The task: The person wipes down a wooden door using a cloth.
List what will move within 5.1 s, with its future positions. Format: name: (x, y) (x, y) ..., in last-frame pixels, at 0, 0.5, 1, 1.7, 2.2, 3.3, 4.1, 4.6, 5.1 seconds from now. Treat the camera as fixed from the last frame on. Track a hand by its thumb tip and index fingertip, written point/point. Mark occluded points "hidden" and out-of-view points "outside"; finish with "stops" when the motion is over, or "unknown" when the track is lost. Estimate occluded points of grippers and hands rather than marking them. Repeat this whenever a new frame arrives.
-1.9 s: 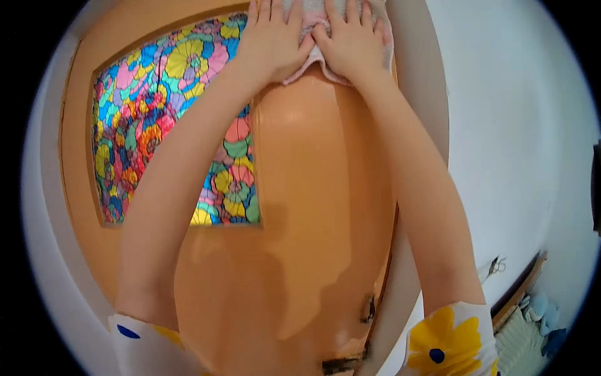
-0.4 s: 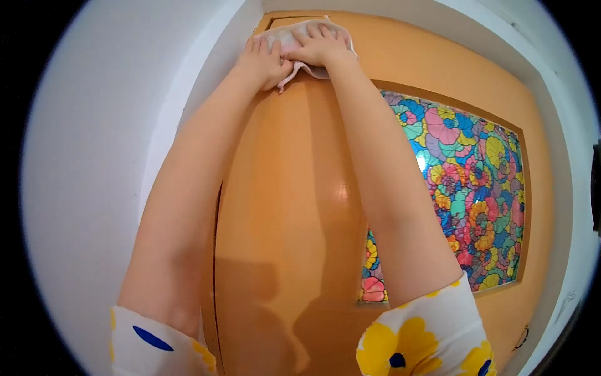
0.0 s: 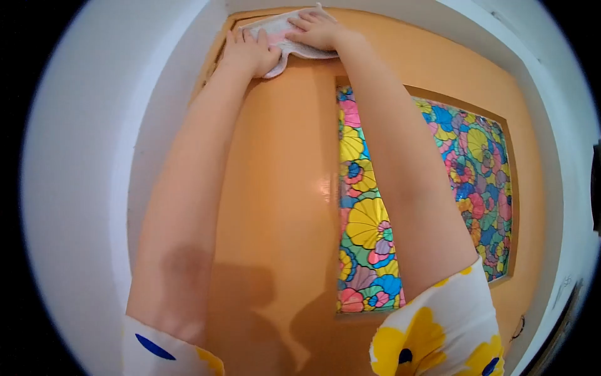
white and pink cloth: (285, 39) (403, 55) (497, 92) (455, 66) (369, 44) (396, 245) (381, 108) (395, 188) (378, 360)
left hand: (273, 49)/(258, 30) (401, 61)/(386, 35) (500, 98)/(494, 77) (461, 75)/(442, 48) (371, 52)/(344, 29) (378, 275)/(362, 240) (354, 105)/(354, 78) (365, 186)/(361, 152) (367, 369)/(352, 349)
right hand: (286, 38)/(291, 18) (405, 51)/(406, 32) (496, 83)/(496, 68) (454, 55)/(452, 41) (365, 35)/(365, 20) (384, 244)/(405, 196) (382, 103)/(389, 64) (386, 193)/(406, 142) (381, 375)/(380, 353)

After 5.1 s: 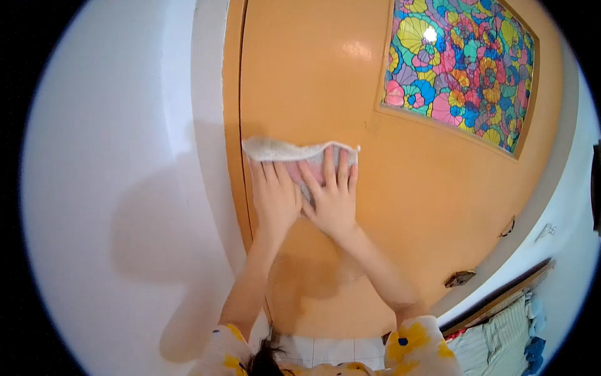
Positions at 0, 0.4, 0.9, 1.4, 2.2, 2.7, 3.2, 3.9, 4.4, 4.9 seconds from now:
white and pink cloth: (300, 171) (317, 59) (298, 181) (299, 184) (403, 147) (483, 160) (507, 167) (399, 131) (338, 216) (289, 161)
left hand: (292, 181)/(275, 150) (314, 15)/outside (294, 191)/(280, 165) (291, 191)/(275, 167) (400, 154)/(405, 125) (483, 160)/(490, 142) (503, 166)/(512, 156) (382, 127)/(397, 103) (330, 223)/(326, 205) (280, 173)/(267, 143)
right hand: (303, 193)/(302, 161) (313, 30)/outside (298, 197)/(305, 176) (297, 204)/(301, 174) (396, 172)/(407, 142) (478, 173)/(496, 148) (499, 179)/(516, 159) (392, 141)/(410, 111) (335, 236)/(338, 218) (289, 182)/(289, 150)

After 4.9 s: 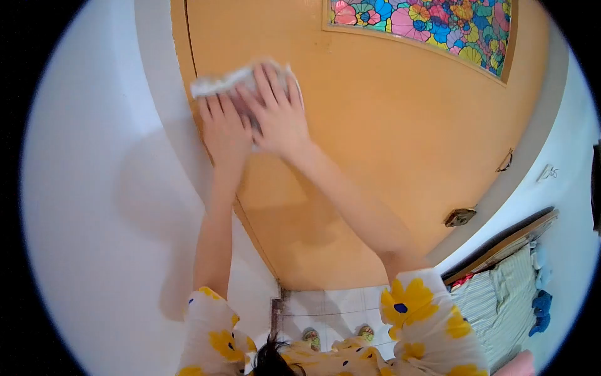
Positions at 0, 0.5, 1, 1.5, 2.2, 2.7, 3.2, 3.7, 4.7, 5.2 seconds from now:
white and pink cloth: (246, 99) (262, 105) (417, 83) (509, 122) (414, 92) (233, 135) (292, 150) (453, 147) (522, 102) (468, 178)
left hand: (240, 113)/(221, 86) (271, 116)/(250, 90) (417, 95)/(412, 65) (506, 131)/(513, 112) (403, 99)/(409, 74) (236, 152)/(221, 132) (302, 158)/(281, 135) (446, 158)/(451, 136) (523, 101)/(532, 86) (463, 190)/(466, 177)
right hand: (248, 119)/(242, 87) (271, 131)/(264, 105) (417, 109)/(422, 80) (503, 132)/(516, 115) (406, 107)/(423, 80) (239, 160)/(231, 138) (304, 169)/(299, 150) (451, 166)/(459, 146) (516, 106)/(529, 97) (464, 191)/(469, 180)

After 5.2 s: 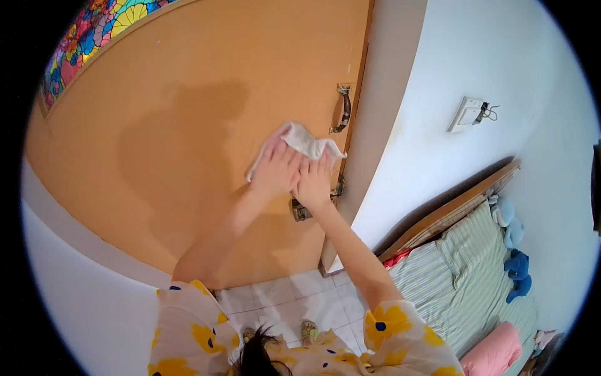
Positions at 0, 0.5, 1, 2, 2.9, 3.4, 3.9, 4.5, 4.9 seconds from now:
white and pink cloth: (300, 152) (314, 153) (271, 172) (105, 202) (95, 208) (154, 250) (76, 157) (111, 185) (193, 243)
left hand: (295, 171)/(296, 152) (312, 163)/(320, 142) (272, 180)/(285, 160) (100, 214)/(93, 202) (102, 215)/(88, 205) (164, 251)/(150, 241) (81, 162)/(65, 146) (115, 193)/(101, 180) (194, 248)/(184, 239)
right hand: (294, 173)/(301, 154) (301, 166)/(326, 148) (251, 177)/(293, 171) (120, 212)/(110, 201) (102, 219)/(96, 210) (162, 258)/(154, 248) (80, 166)/(69, 141) (123, 199)/(107, 181) (199, 253)/(194, 245)

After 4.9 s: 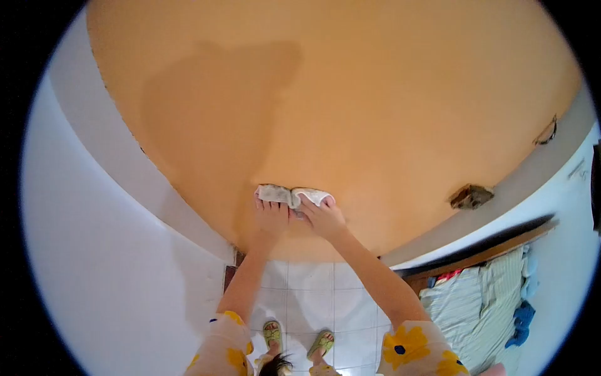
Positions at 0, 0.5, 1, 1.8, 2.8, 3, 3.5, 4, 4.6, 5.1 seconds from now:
white and pink cloth: (294, 199) (388, 109) (440, 62) (422, 170) (411, 193) (415, 190) (504, 150) (488, 165) (356, 126) (160, 61)
left hand: (288, 205)/(279, 189) (373, 124)/(380, 85) (425, 67)/(437, 32) (407, 182)/(414, 158) (401, 203)/(413, 190) (402, 200)/(413, 188) (489, 152)/(509, 145) (490, 166)/(505, 165) (342, 148)/(359, 119) (169, 84)/(142, 59)
right hand: (302, 215)/(299, 202) (382, 135)/(411, 103) (437, 74)/(462, 47) (422, 188)/(442, 165) (410, 203)/(430, 189) (412, 207)/(434, 191) (497, 167)/(519, 154) (485, 167)/(499, 166) (355, 148)/(384, 113) (152, 74)/(157, 27)

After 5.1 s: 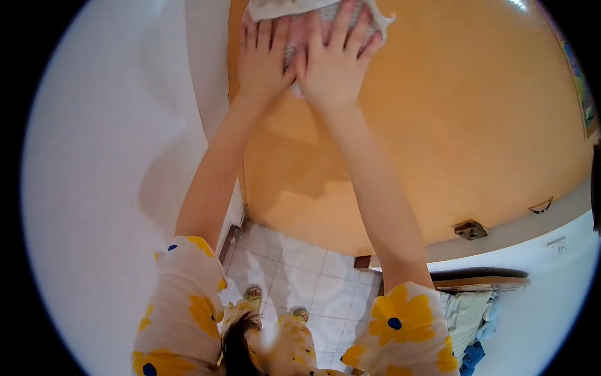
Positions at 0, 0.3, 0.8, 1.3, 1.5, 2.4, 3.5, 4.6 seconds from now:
white and pink cloth: (312, 33) (262, 137) (308, 135) (398, 57) (372, 91) (298, 181) (257, 184) (424, 150)
left hand: (300, 54)/(288, 17) (264, 148)/(252, 127) (305, 150)/(304, 126) (389, 69)/(392, 36) (364, 103)/(370, 73) (298, 188)/(298, 173) (264, 188)/(249, 178) (416, 151)/(442, 135)
right hand: (305, 42)/(334, 6) (276, 156)/(267, 139) (309, 160)/(319, 135) (392, 62)/(421, 41) (362, 104)/(382, 75) (295, 197)/(301, 185) (255, 195)/(252, 185) (420, 154)/(450, 144)

